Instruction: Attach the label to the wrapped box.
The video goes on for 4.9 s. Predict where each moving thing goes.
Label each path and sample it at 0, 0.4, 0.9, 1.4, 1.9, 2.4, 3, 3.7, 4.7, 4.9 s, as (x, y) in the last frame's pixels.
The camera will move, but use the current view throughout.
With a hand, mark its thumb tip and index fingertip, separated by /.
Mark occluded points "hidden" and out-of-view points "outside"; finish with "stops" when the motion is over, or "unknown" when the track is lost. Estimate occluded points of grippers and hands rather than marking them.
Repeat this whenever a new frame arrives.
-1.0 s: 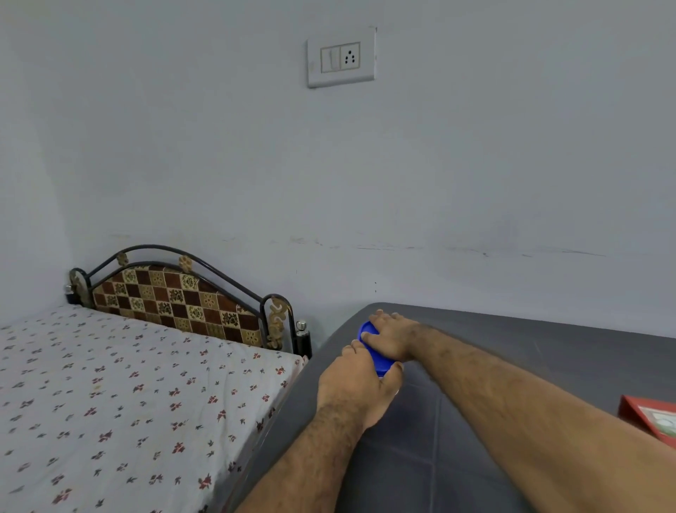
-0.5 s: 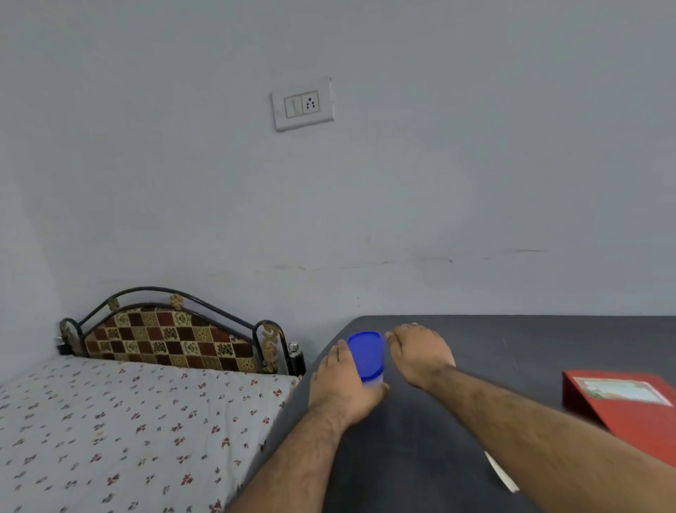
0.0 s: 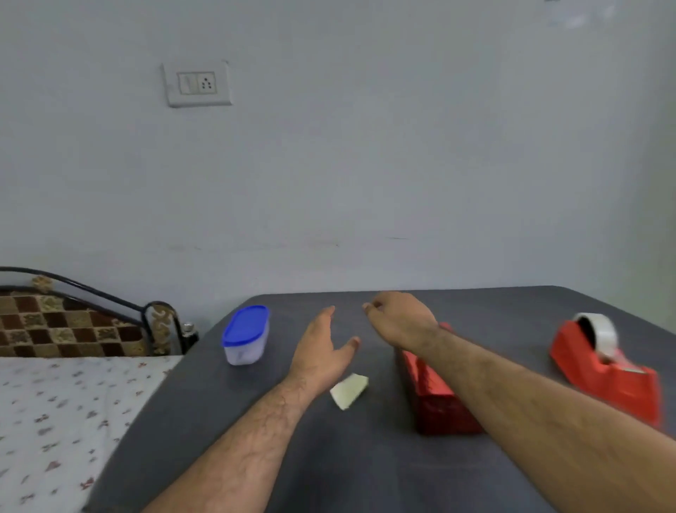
red wrapped box with label: (435, 389) (443, 373) (402, 337) (387, 324) stops
red tape dispenser: (605, 370) (605, 370) (605, 370) (605, 370) (605, 370) (617, 351) (632, 335) (620, 347) stops
pale yellow backing paper scrap: (349, 390) (349, 390) (349, 390) (349, 390) (349, 390) (349, 390) (349, 390) hidden (362, 235) (388, 179)
left hand: (358, 339)/(331, 307) (443, 369)/(434, 378) (399, 332)/(395, 341) (380, 314)/(375, 317) (541, 347)/(530, 332) (602, 371)/(592, 360) (637, 353)/(633, 345) (407, 347)/(417, 337) (358, 236)/(366, 227) (385, 174)/(384, 169)
right hand: (367, 302)/(377, 314) (453, 360)/(464, 360) (403, 322)/(420, 328) (394, 306)/(407, 318) (555, 349)/(604, 311) (607, 386)/(639, 389) (634, 363)/(665, 356) (440, 367)/(436, 343) (365, 233)/(361, 228) (395, 176)/(389, 163)

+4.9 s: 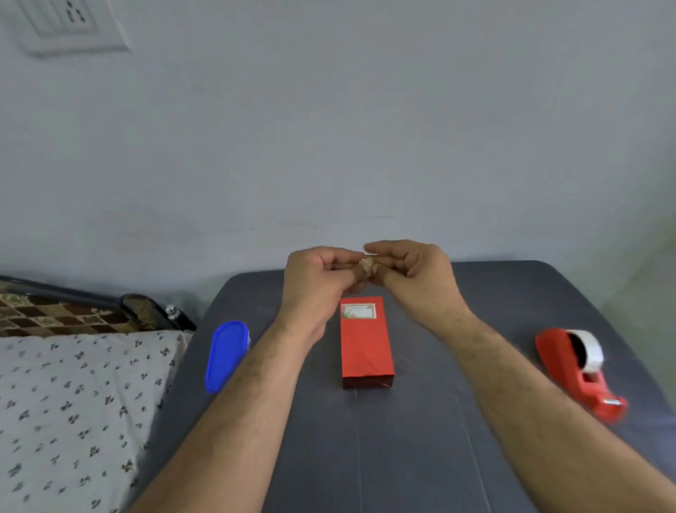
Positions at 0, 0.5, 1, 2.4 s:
pale yellow backing paper scrap: (368, 265) (526, 231) outside outside
left hand: (363, 272)/(363, 260) (517, 241)/(525, 224) outside outside
right hand: (377, 272)/(371, 247) (528, 233)/(527, 227) outside outside

